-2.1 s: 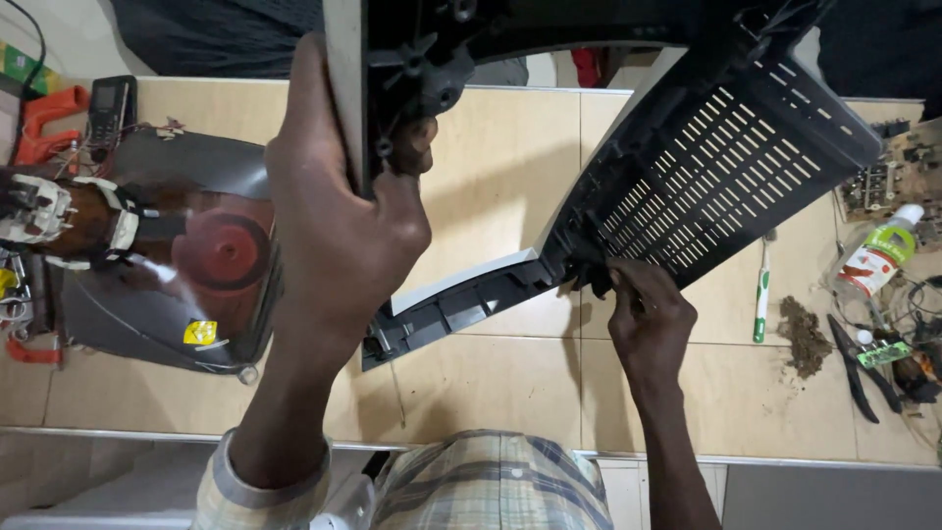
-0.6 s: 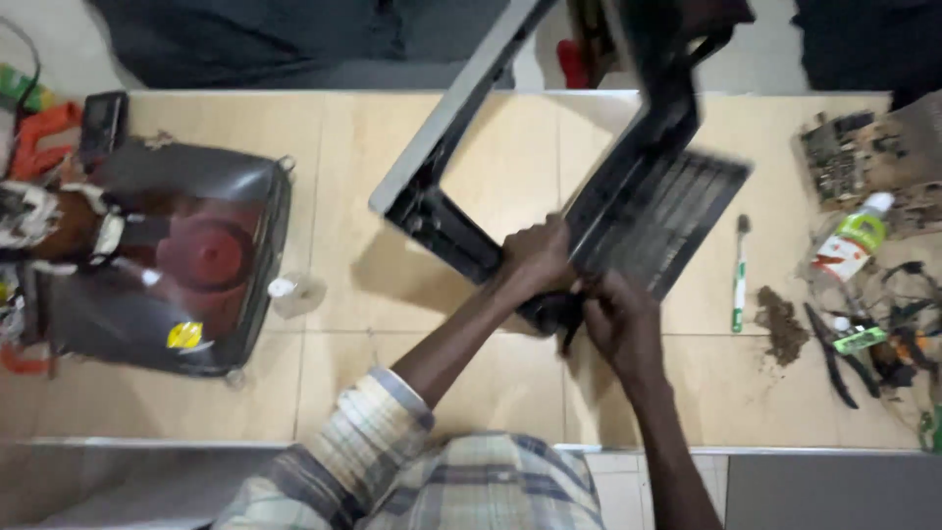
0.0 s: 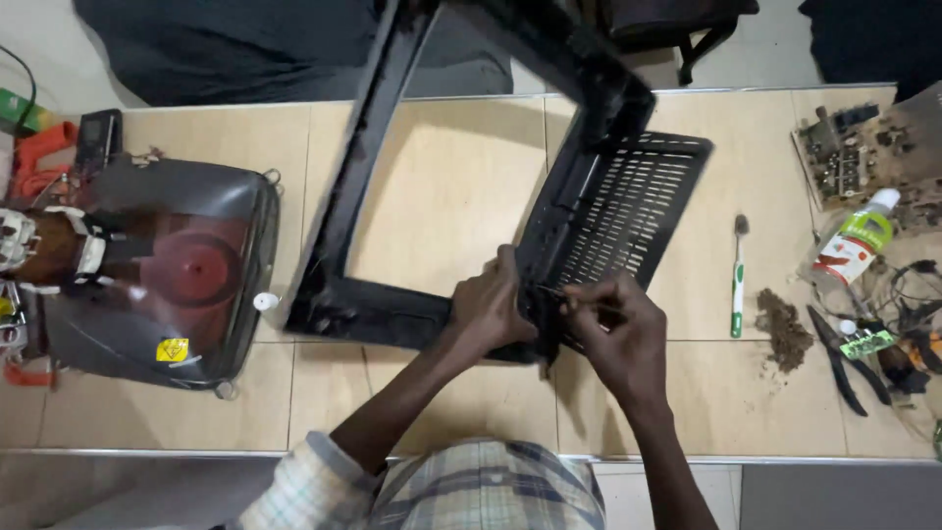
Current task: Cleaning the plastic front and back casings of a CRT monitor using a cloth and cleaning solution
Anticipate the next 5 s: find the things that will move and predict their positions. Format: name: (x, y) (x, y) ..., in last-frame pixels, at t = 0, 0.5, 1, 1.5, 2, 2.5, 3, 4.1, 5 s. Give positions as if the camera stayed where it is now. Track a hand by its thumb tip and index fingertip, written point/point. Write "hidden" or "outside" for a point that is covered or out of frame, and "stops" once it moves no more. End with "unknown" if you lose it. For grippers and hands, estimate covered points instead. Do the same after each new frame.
silver and black plastic CRT front casing: (567, 184) (559, 186) (560, 226) (537, 235) (535, 205) (543, 219) (545, 215) (537, 226) (533, 226)
small black cloth: (548, 331) (525, 316) (504, 350) (487, 386) (504, 339) (501, 344) (521, 364) (504, 349) (509, 354)
left hand: (528, 329)/(509, 260) (499, 316)/(497, 260) (505, 383)/(489, 303) (482, 371)/(471, 313) (503, 335)/(479, 294) (504, 336)/(479, 300) (494, 333)/(479, 300) (505, 341)/(476, 300) (511, 343)/(482, 308)
right hand: (580, 303)/(581, 301) (547, 305)/(546, 303) (525, 319)/(529, 313) (507, 346)/(505, 354) (527, 320)/(522, 320) (521, 329)/(512, 330) (552, 366)/(547, 372) (526, 344)/(524, 346) (539, 341)/(540, 355)

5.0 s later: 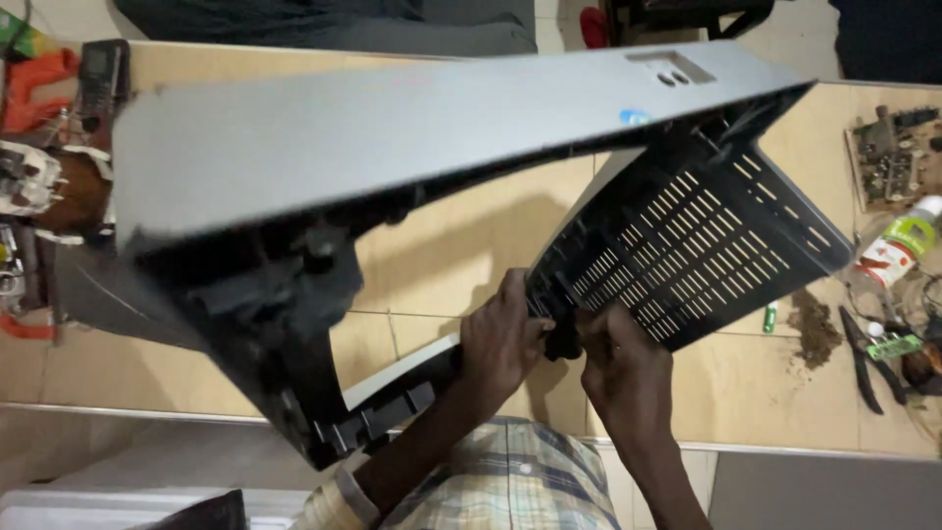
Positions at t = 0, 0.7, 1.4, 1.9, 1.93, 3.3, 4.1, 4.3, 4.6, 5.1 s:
silver and black plastic CRT front casing: (589, 206) (599, 212) (588, 222) (587, 223) (587, 224) (585, 196) (571, 210) (573, 220) (561, 233) (552, 242)
small black cloth: (562, 339) (553, 337) (554, 338) (559, 336) (556, 336) (563, 334) (556, 341) (554, 341) (551, 342) (542, 345)
right hand: (595, 327)/(597, 342) (576, 329)/(565, 332) (583, 325)/(574, 328) (586, 327)/(577, 334) (584, 328)/(576, 333) (603, 339)/(598, 343) (597, 351)/(589, 363) (584, 342)/(583, 344) (574, 323)/(576, 337) (565, 314)/(565, 329)

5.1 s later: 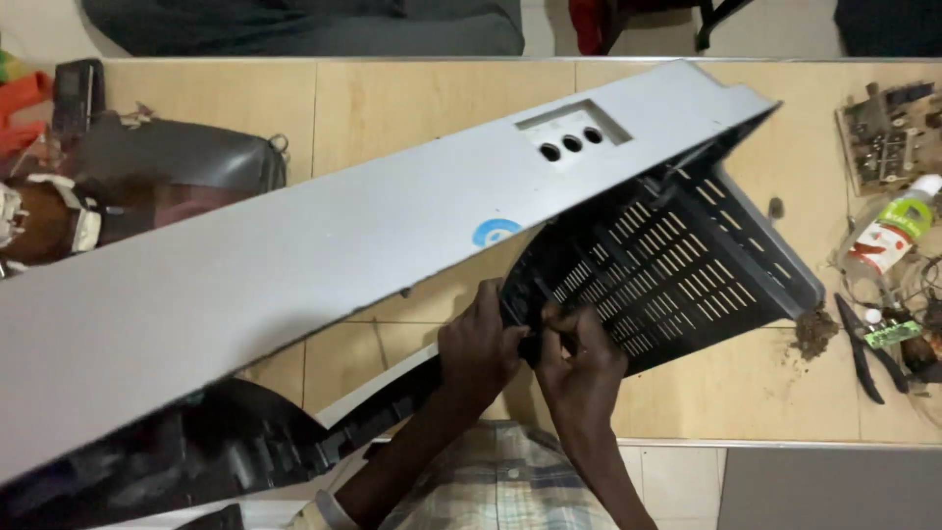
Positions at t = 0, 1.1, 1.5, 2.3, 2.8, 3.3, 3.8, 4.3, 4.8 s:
silver and black plastic CRT front casing: (537, 243) (506, 215) (550, 208) (552, 216) (547, 213) (542, 205) (545, 218) (552, 224) (545, 228)
small black cloth: (531, 347) (547, 347) (534, 345) (535, 348) (538, 348) (532, 348) (538, 349) (534, 352) (583, 385)
thin metal tool: hidden (591, 386) hidden hidden hidden hidden hidden hidden (628, 427)
left hand: (534, 325)/(506, 290) (531, 319)/(485, 289) (536, 318)/(500, 285) (538, 320)/(503, 288) (535, 326)/(499, 289) (528, 321)/(493, 285) (535, 325)/(496, 286) (540, 330)/(502, 293) (522, 330)/(497, 294)
right hand: (553, 316)/(554, 330) (578, 357)/(577, 376) (555, 313)/(554, 325) (551, 317)/(552, 346) (562, 332)/(560, 361) (553, 312)/(553, 334) (559, 336)/(560, 361) (553, 319)/(552, 345) (626, 422)/(622, 450)

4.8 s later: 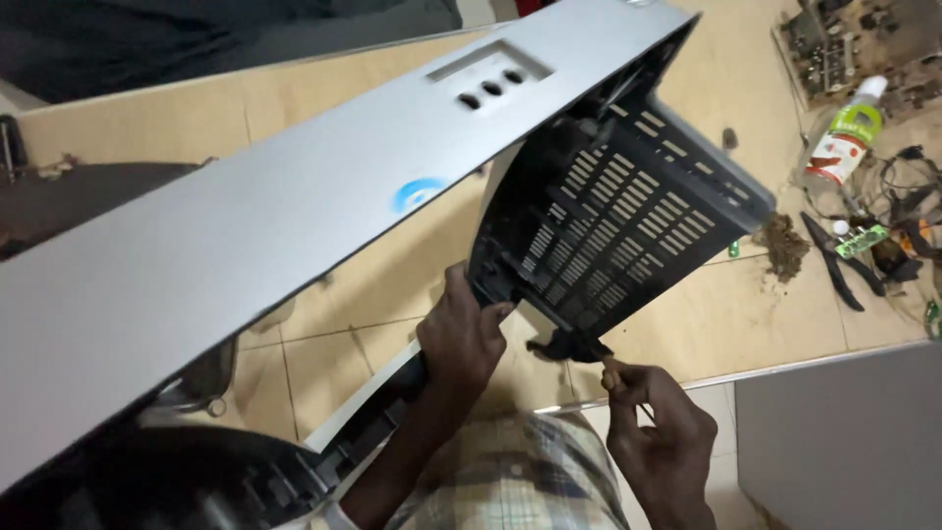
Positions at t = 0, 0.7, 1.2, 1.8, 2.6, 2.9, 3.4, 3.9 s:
silver and black plastic CRT front casing: (508, 199) (504, 192) (498, 190) (480, 202) (489, 204) (494, 227) (489, 192) (487, 167)
small black cloth: (571, 347) (535, 324) (515, 315) (531, 327) (524, 317) (535, 332) (536, 321) (528, 316)
thin metal tool: (621, 380) hidden hidden (596, 373) (566, 351) (567, 339) hidden hidden
left hand: (503, 305)/(472, 274) (510, 295)/(469, 266) (504, 299)/(464, 267) (497, 299)/(456, 285) (500, 299)/(464, 276) (512, 301)/(472, 282) (512, 296)/(451, 262) (499, 276)/(453, 257)
right hand: (619, 376)/(619, 403) (546, 311)/(551, 338) (534, 307)/(545, 332) (580, 356)/(590, 387) (550, 325)/(554, 353) (568, 350)/(572, 373) (567, 321)/(575, 346) (559, 329)/(586, 365)

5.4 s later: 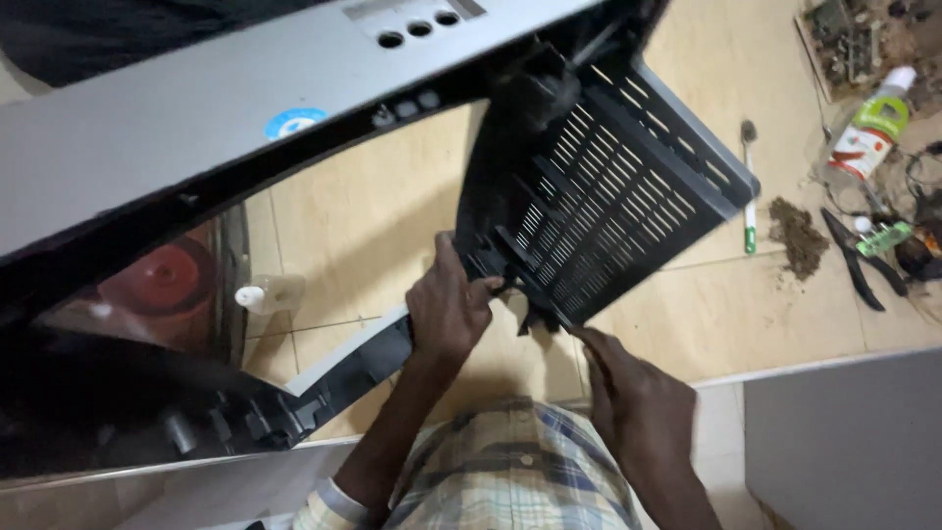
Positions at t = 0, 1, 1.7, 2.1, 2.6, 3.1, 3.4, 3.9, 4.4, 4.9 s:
silver and black plastic CRT front casing: (493, 169) (497, 154) (516, 138) (514, 142) (513, 151) (506, 149) (510, 141) (518, 147) (475, 165) (516, 190)
small black cloth: (537, 315) (542, 311) (529, 298) (514, 291) (521, 293) (534, 296) (538, 298) (529, 286) (521, 286) (529, 284)
thin metal tool: (567, 327) (565, 314) hidden hidden hidden (565, 302) (567, 298) (555, 279) (547, 277) (540, 276)
left hand: (499, 277)/(459, 246) (505, 256)/(462, 239) (505, 264)/(469, 229) (500, 271)/(471, 242) (508, 275)/(476, 244) (509, 270)/(472, 240) (503, 272)/(473, 240) (507, 277)/(477, 236) (502, 253)/(461, 242) (517, 248)/(484, 240)
right hand: (591, 354)/(578, 332) (591, 340)/(577, 316) (567, 319)/(553, 285) (554, 317)/(533, 277) (578, 316)/(542, 273) (597, 321)/(570, 298) (585, 307)/(570, 290) (573, 288)/(557, 280) (565, 298)/(543, 277) (574, 302)/(553, 285)

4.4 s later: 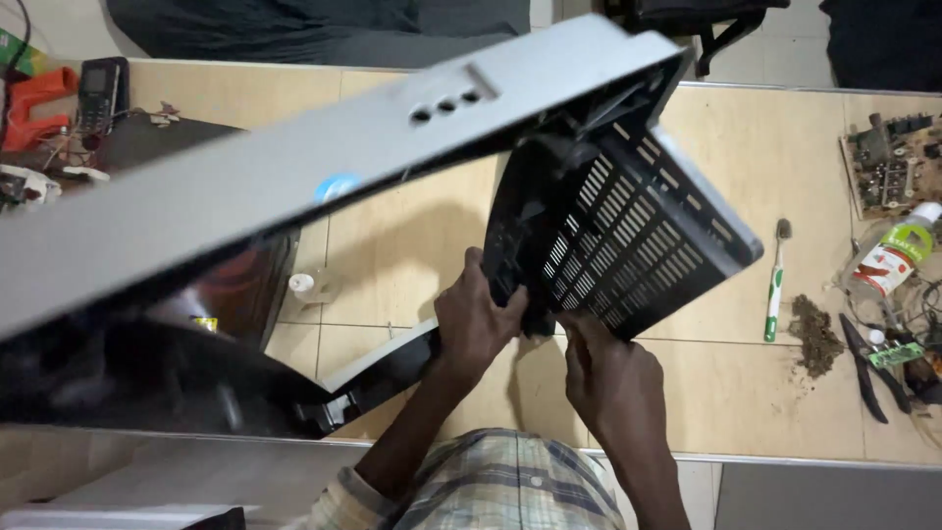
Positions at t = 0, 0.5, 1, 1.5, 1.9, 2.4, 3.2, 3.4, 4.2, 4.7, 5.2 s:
silver and black plastic CRT front casing: (518, 199) (552, 230) (556, 206) (564, 188) (552, 191) (552, 187) (558, 189) (543, 188) (546, 196) (558, 203) (568, 184)
small black cloth: (539, 321) (548, 320) (547, 319) (552, 323) (553, 317) (557, 352) (610, 370) (642, 365) (576, 396) (585, 384) (560, 343)
thin metal tool: (566, 317) (560, 314) (575, 316) (586, 334) (547, 321) hidden hidden hidden (584, 362) (593, 352) (548, 308)
left hand: (525, 286)/(488, 267) (540, 284)/(511, 270) (544, 290)/(504, 270) (548, 293)/(508, 268) (549, 289)/(506, 266) (562, 295)/(499, 266) (545, 296)/(501, 263) (544, 295)/(496, 264) (548, 306)/(501, 269) (552, 306)/(509, 275) (533, 300)/(507, 272)
right hand: (579, 342)/(561, 316) (589, 347)/(571, 326) (600, 338)/(588, 319) (611, 353)/(602, 368) (541, 337)/(570, 314) (589, 373)/(592, 374) (626, 377)/(632, 367) (648, 380)/(662, 358) (591, 371)/(586, 329) (615, 379)/(595, 329) (579, 330)/(563, 307)

